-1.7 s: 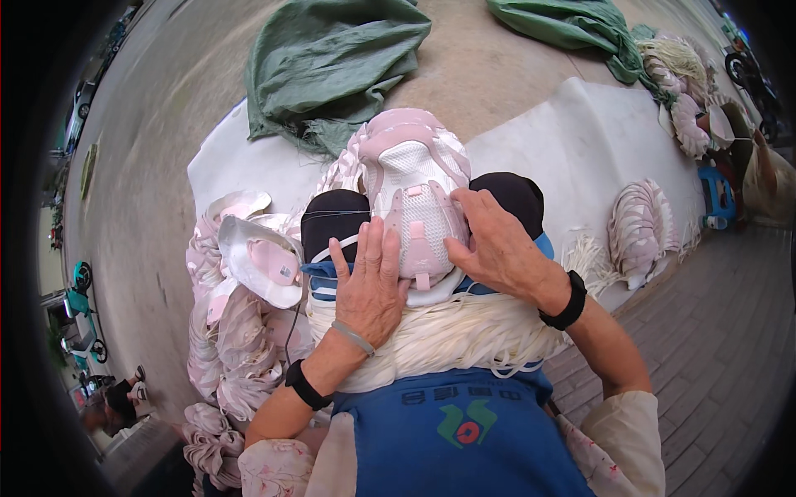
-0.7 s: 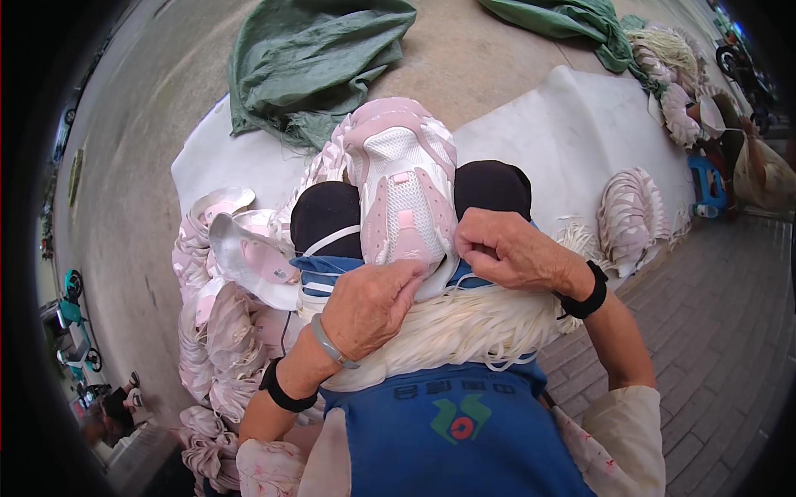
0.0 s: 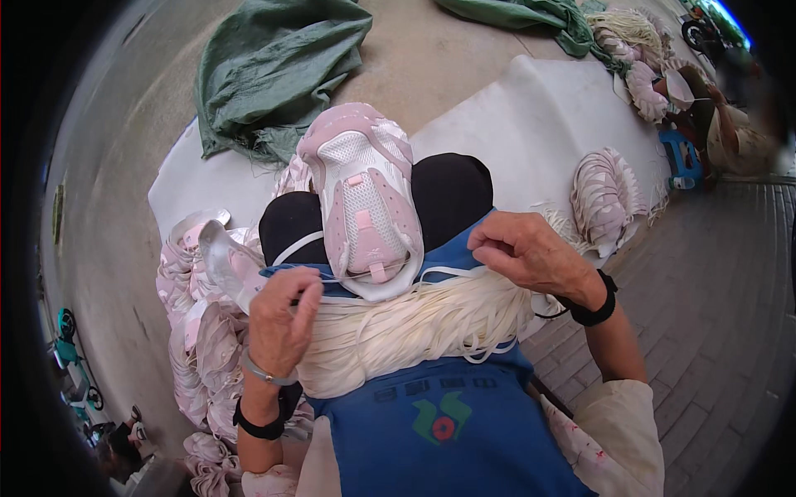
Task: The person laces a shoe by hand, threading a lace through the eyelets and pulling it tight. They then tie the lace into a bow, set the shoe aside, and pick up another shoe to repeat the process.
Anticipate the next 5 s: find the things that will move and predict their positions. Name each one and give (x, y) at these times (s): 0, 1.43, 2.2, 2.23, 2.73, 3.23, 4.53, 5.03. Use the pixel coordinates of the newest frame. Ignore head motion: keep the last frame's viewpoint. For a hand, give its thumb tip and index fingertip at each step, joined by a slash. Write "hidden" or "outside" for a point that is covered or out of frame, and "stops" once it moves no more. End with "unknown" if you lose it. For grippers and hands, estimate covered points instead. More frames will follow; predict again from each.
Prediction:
flat white shoelace: hidden (530, 257) (668, 242) (697, 242) (512, 197) (354, 196) (358, 232) (363, 251)
left hand: (316, 291)/(315, 284) (498, 328)/(524, 295) (501, 320)/(525, 294) (500, 320)/(524, 294) (494, 284)/(500, 166) (257, 155)/(330, 106) (308, 249)/(330, 276) (284, 348)/(294, 364)
right hand: (484, 251)/(479, 245) (539, 250)/(533, 245) (748, 223)/(748, 216) (756, 228)/(756, 220) (556, 187)/(527, 190) (421, 220)/(417, 221) (459, 184)/(442, 195) (500, 246)/(489, 220)

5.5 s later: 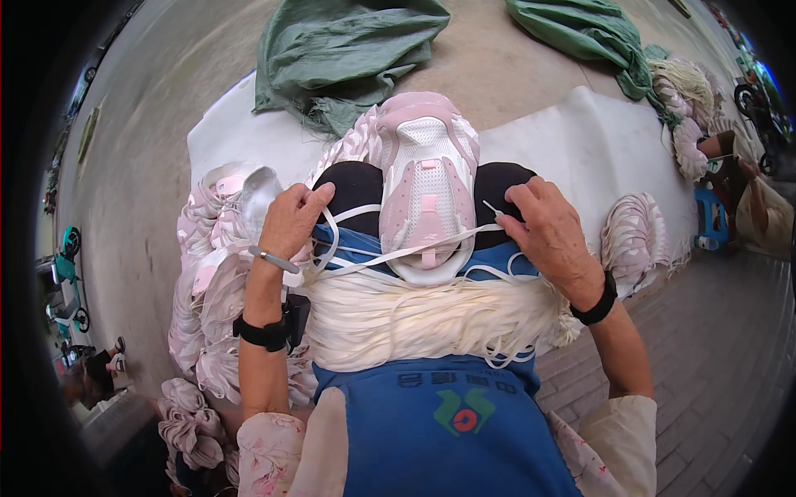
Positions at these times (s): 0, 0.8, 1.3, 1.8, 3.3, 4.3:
flat white shoelace: (398, 255) (414, 253) (421, 254) (462, 237) (420, 254) (421, 253)
left hand: (329, 189)/(313, 208) (375, 204)/(388, 198) (425, 178)/(420, 165) (424, 168)/(420, 162) stops
right hand: (506, 217)/(515, 207) (474, 207)/(475, 201) (455, 169)/(458, 162) (601, 151)/(607, 153) (453, 168)/(458, 162) (458, 164)/(456, 156)

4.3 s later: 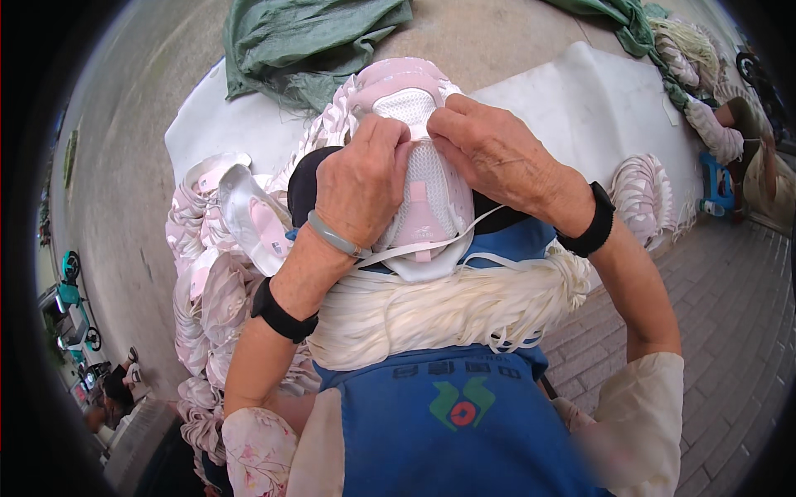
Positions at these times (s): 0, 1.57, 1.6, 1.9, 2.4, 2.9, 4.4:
pink and white shoe upper: (417, 162) (416, 163) (417, 164) (419, 162) (406, 167) (399, 167) (408, 169)
flat white shoelace: (410, 248) (413, 248) (414, 248) (414, 247) (402, 251) (378, 259) (385, 183)
left hand: (407, 145)/(401, 140) (398, 155)/(393, 143) (400, 155)/(396, 143) (400, 154)/(393, 142) (354, 157)/(357, 163) (326, 169)/(329, 158) (386, 268)/(394, 272)
right hand: (445, 142)/(442, 132) (438, 147)/(428, 136) (440, 147)/(431, 136) (431, 148)/(428, 135) (414, 153)/(411, 145) (413, 153)/(410, 145) (397, 246)/(371, 252)

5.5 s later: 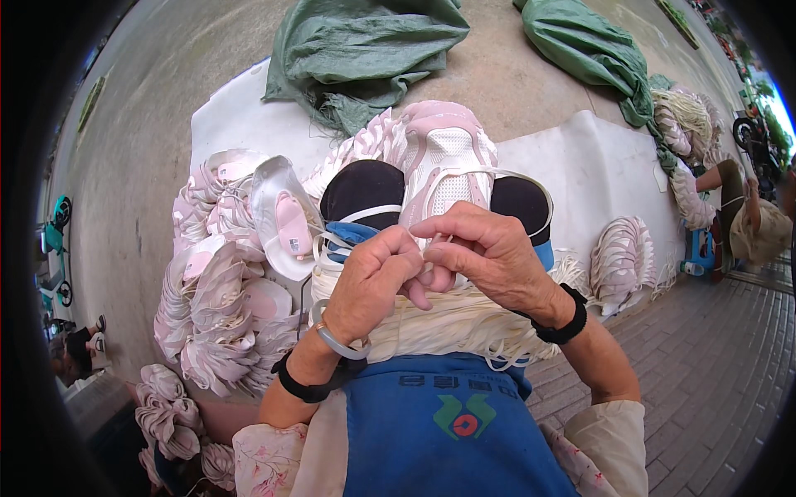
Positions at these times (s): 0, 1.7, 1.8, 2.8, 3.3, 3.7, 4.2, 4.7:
flat white shoelace: (432, 193) (242, 202) (353, 184) (438, 264) (434, 179) (445, 173) stops
right hand: (432, 252)/(418, 239) (502, 191)/(503, 182) (496, 189)/(495, 171) (733, 192)/(718, 180) (564, 187)/(553, 172) (469, 192)/(473, 179) (478, 182)/(484, 172) (479, 187)/(478, 172)

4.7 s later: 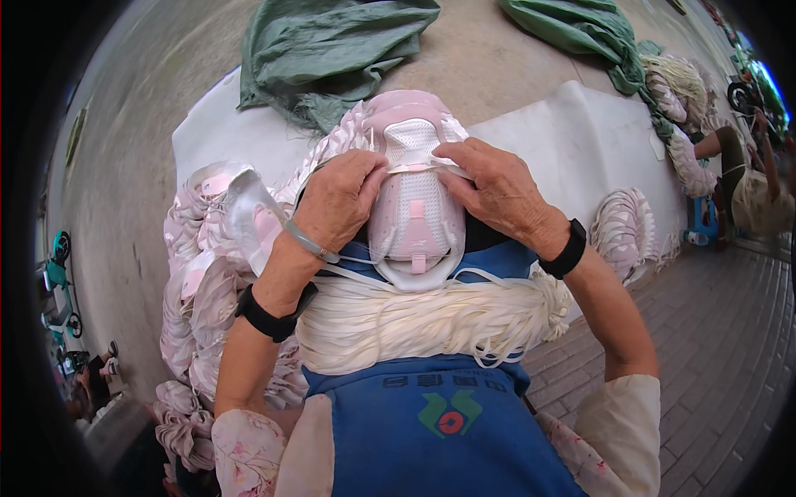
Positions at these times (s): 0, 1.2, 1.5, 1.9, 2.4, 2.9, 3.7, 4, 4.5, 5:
flat white shoelace: (413, 168) (392, 175) (406, 169) (419, 169) (416, 170) (418, 171) (420, 169) (428, 172) (412, 178) hidden
left hand: (380, 175)/(381, 164) (375, 181)/(369, 183) (383, 171)/(377, 173) (385, 165)/(376, 161) (394, 169)/(382, 169) (402, 205)/(385, 166) (405, 192)/(393, 167) (429, 188)/(414, 179) (393, 202)/(391, 176) (398, 194)/(394, 170)
right hand: (450, 180)/(448, 163) (421, 188)/(426, 188) (435, 179)/(435, 176) (453, 169)/(458, 167) (452, 166)/(453, 165) (440, 207)/(458, 175) (452, 194)/(457, 179) (456, 199)/(449, 182) (448, 210)/(436, 185) (436, 193)/(436, 181)

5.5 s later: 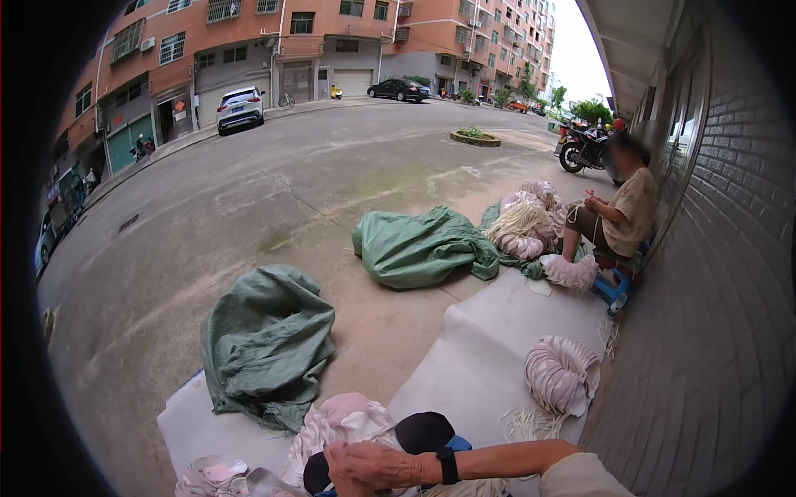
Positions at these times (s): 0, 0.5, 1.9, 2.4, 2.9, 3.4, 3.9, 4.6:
flat white shoelace: hidden hidden (400, 457) (388, 464) (383, 466) (384, 472) (378, 457) (362, 457)
left hand: (360, 451)/(352, 445) (352, 447)/(353, 442) outside (354, 451)/(355, 454) (349, 449)/(347, 446) (366, 458)/(382, 469) (392, 470)/(397, 479) (353, 469)/(371, 484)
right hand: (355, 473)/(347, 464) (364, 446)/(373, 439) (398, 461)/(395, 478) outside outside outside (392, 440)/(393, 437) (385, 452)/(390, 442)

